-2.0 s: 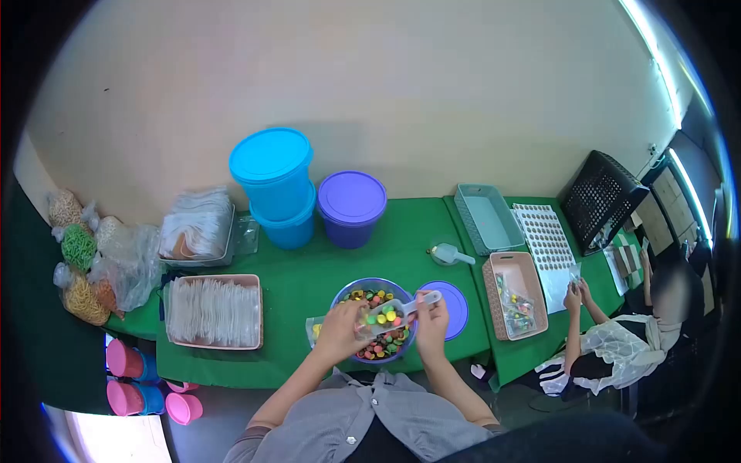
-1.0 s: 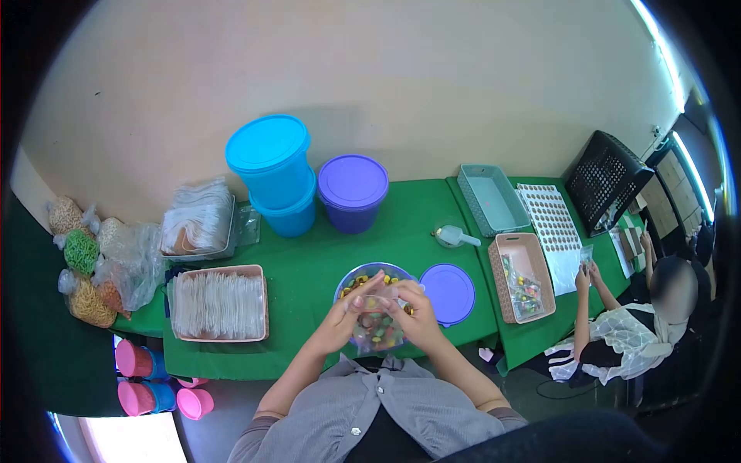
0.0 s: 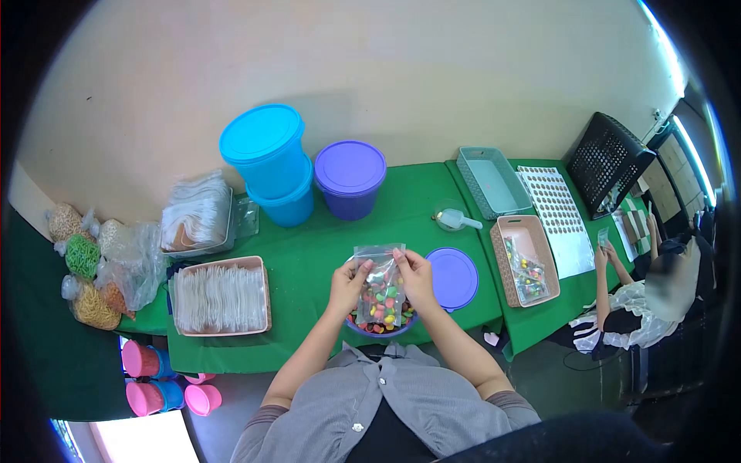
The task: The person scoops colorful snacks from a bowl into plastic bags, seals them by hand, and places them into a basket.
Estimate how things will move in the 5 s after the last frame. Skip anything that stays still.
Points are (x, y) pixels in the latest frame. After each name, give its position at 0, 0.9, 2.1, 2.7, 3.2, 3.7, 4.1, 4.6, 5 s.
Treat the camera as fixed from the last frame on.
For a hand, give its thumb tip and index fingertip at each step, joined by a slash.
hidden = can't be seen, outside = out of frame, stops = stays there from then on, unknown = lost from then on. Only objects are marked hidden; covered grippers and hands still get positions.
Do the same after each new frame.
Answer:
clear zip bag: (380, 286) (458, 275) (521, 265) (521, 265) hidden hidden hidden hidden hidden
stack of empty plastic bags: (219, 297) (219, 297) (204, 300) (202, 299) (202, 299) (204, 297) (205, 298) (209, 298) (215, 297)
left hand: (371, 265)/(374, 267) (308, 258)/(320, 254) (237, 307)/(234, 297) (229, 302)/(227, 302) (249, 301)/(237, 298) (254, 298)/(238, 296) (262, 304)/(236, 294) (252, 289)/(233, 285) (262, 292)/(255, 294)
right hand: (397, 253)/(388, 258) (486, 257)/(477, 254) (417, 275)/(413, 267) (421, 273)/(416, 268) (405, 286)/(400, 281) (400, 286)/(393, 282) (400, 290)/(394, 286) (405, 297)/(398, 292) (402, 299)/(396, 294)

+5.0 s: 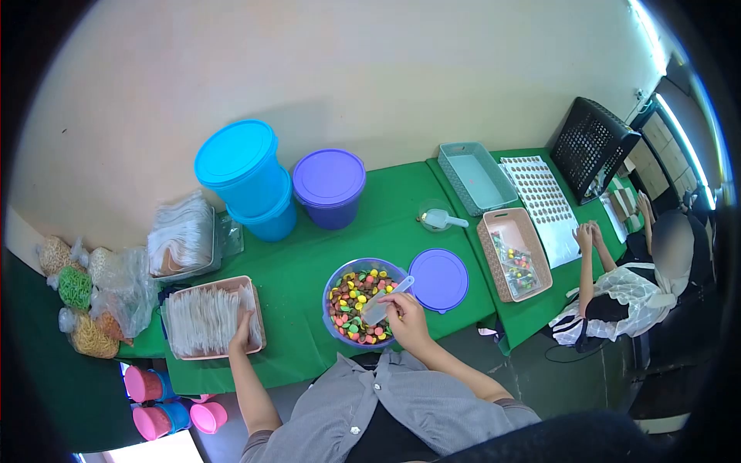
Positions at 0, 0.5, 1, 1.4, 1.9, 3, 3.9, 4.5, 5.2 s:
clear plastic scoop: (382, 304) (377, 302) (376, 303) (385, 299) (385, 299) (385, 299) (381, 295) (358, 269) (360, 276)
clear zip bag: hidden hidden (217, 281) (318, 281) (355, 306) (333, 321) (278, 311) (284, 314) (284, 314)
left hand: (251, 311)/(246, 312) (248, 313)/(249, 310) (215, 297)/(215, 290) (322, 299)/(311, 282) (389, 348)/(376, 304) (352, 316)/(329, 297) (294, 299)/(271, 285) (301, 306)/(282, 291) (301, 308)/(283, 293)
right hand: (390, 306)/(383, 301) (389, 305)/(381, 301) (390, 300)/(382, 297) (360, 315)/(356, 304) (367, 320)/(376, 321) (351, 349)/(346, 312) (398, 305)/(397, 296) (371, 275)/(368, 269) (371, 275)/(375, 276)

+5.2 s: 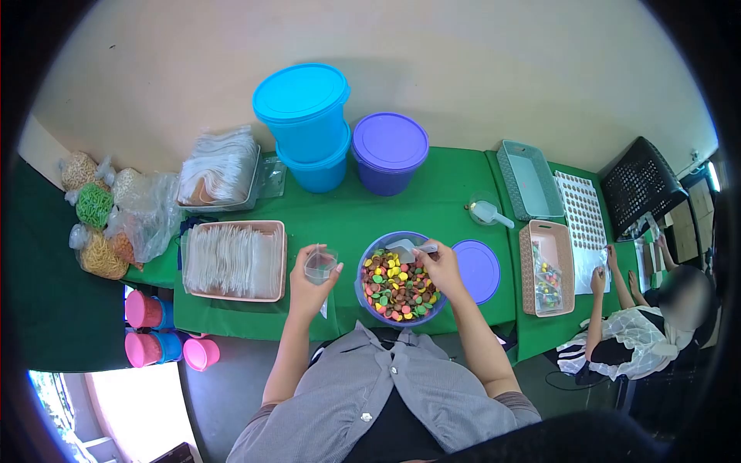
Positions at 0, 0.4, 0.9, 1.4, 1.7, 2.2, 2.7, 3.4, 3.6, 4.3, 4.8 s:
clear plastic scoop: (406, 250) (406, 258) (401, 262) (395, 263) (397, 264) (429, 263) (424, 277) (440, 284) (428, 293) (402, 281) (445, 258)
clear zip bag: (321, 272) (324, 276) (326, 276) (328, 277) (328, 276) (372, 284) (367, 288) (359, 278) (356, 278) (357, 278) (368, 276)
left hand: (340, 269)/(324, 250) (343, 272)/(328, 253) (345, 273)/(329, 253) (348, 276)/(333, 255) (348, 273)/(331, 253) (387, 297)/(373, 263) (392, 305)/(390, 268) (376, 282)/(360, 263) (373, 279)/(357, 261) (373, 281)/(358, 261) (382, 284)/(367, 258)
right hand: (417, 252)/(420, 254) (418, 252)/(419, 255) (414, 255)/(412, 256) (413, 254)/(409, 254) (415, 255)/(411, 258) (453, 254)/(449, 258) (437, 264)/(438, 267) (447, 275)/(448, 279) (441, 282)/(440, 283) (413, 277)/(409, 278) (468, 254)/(462, 257)

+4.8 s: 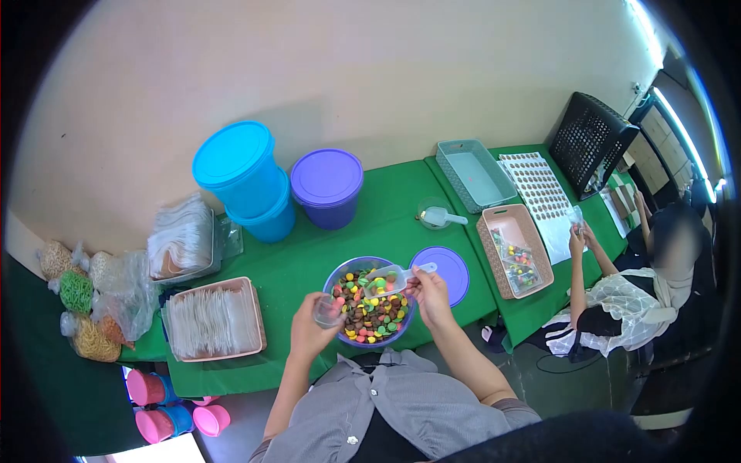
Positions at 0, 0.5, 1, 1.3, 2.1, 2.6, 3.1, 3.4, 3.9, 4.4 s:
clear plastic scoop: (395, 278) (403, 304) (387, 303) stops
clear zip bag: (326, 313) (354, 316) (334, 322) (365, 338) (469, 288) (513, 270) (513, 270) (513, 270) hidden hidden
clear zip bag: hidden hidden hidden hidden hidden hidden (211, 298) (336, 301) (354, 278) (400, 261)
empty clear zip bag: hidden hidden hidden hidden hidden hidden (209, 294) (337, 303) (338, 298) (227, 311)
left hand: (342, 317)/(322, 297) (371, 326)/(354, 293) (312, 308)/(317, 289) (360, 319)/(359, 314) (292, 309)/(292, 303) (243, 322)/(230, 313) (207, 315)/(205, 315) (323, 315)/(309, 312) (298, 303)/(297, 298) (226, 322)/(218, 317)
right hand: (417, 267)/(412, 272) (413, 305)/(421, 305) (406, 289)/(423, 271) (373, 327)/(368, 314) (496, 273)/(489, 269) (498, 288)/(496, 284) (434, 284)/(433, 280) (356, 310)/(350, 297) (363, 282)/(356, 289) (415, 263)/(403, 268)

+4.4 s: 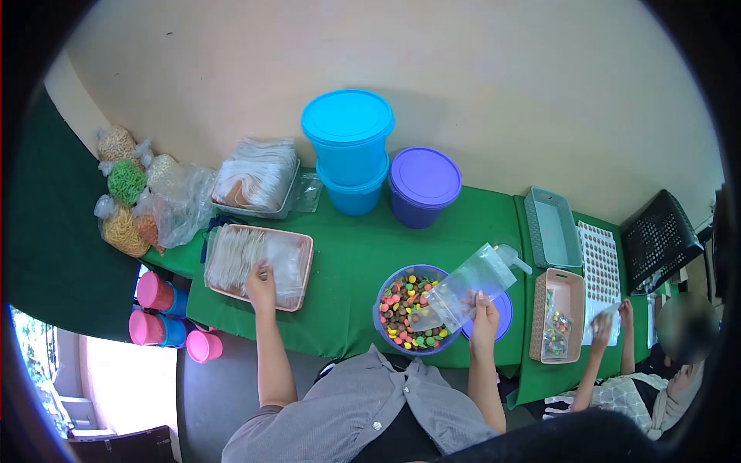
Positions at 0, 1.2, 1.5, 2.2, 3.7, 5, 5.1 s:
clear plastic scoop: (428, 317) (428, 317) (428, 317) (428, 317) (435, 319) (428, 297) (428, 298)
clear zip bag: (469, 287) (419, 307) (417, 306) (419, 327) (339, 278) (387, 292) (387, 293)
left hand: (275, 272)/(269, 264) (408, 316)/(405, 315) (425, 333)/(441, 308) (416, 340)/(425, 319) (356, 278)/(347, 252) (404, 293)/(392, 274) (404, 294)/(392, 275)
right hand: (481, 295)/(468, 294) (432, 323)/(427, 318) (426, 330)/(427, 334) (434, 331)/(443, 330) (453, 322)/(457, 309) (446, 292)/(445, 295) (449, 292)/(447, 295)

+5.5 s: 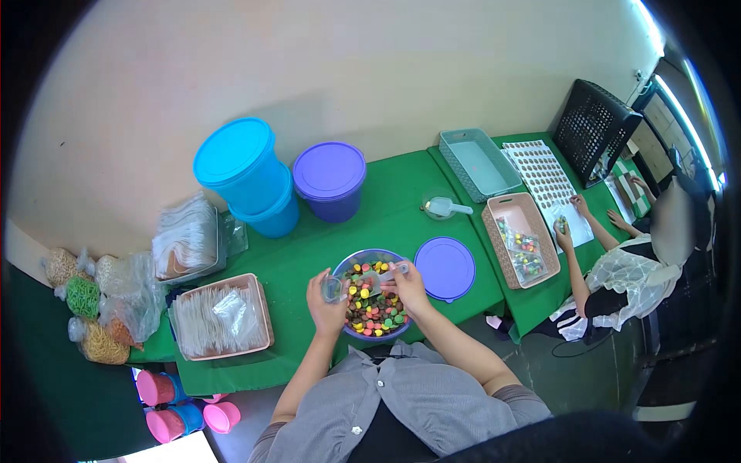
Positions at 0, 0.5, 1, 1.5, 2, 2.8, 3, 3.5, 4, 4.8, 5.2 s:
clear plastic scoop: (374, 279) (372, 284) (406, 271) (397, 282) (396, 284) (378, 288) (378, 292) (373, 291) (393, 275) (394, 285) (391, 285)
clear zip bag: (332, 291) (315, 289) (344, 300) (356, 301) (359, 301) (322, 295) (321, 292) (311, 293) (344, 299) (357, 306) (329, 301)
left hand: (348, 285)/(329, 272) (331, 281)/(311, 271) (369, 304)/(351, 280) (381, 309)/(364, 275) (379, 309)/(366, 278) (341, 291)/(322, 277) (338, 291)/(321, 275) (331, 290)/(312, 277) (359, 311)/(348, 279) (374, 313)/(362, 281) (355, 306)/(325, 269)
right hand: (393, 264)/(393, 268) (394, 269)/(388, 272) (434, 256)/(431, 260) (416, 265)/(411, 264) (414, 277)/(412, 267) (391, 270)/(389, 273) (390, 272)/(388, 276) (393, 270)/(387, 276) (430, 252)/(420, 259) (425, 259)/(419, 263) (419, 265)/(415, 267)

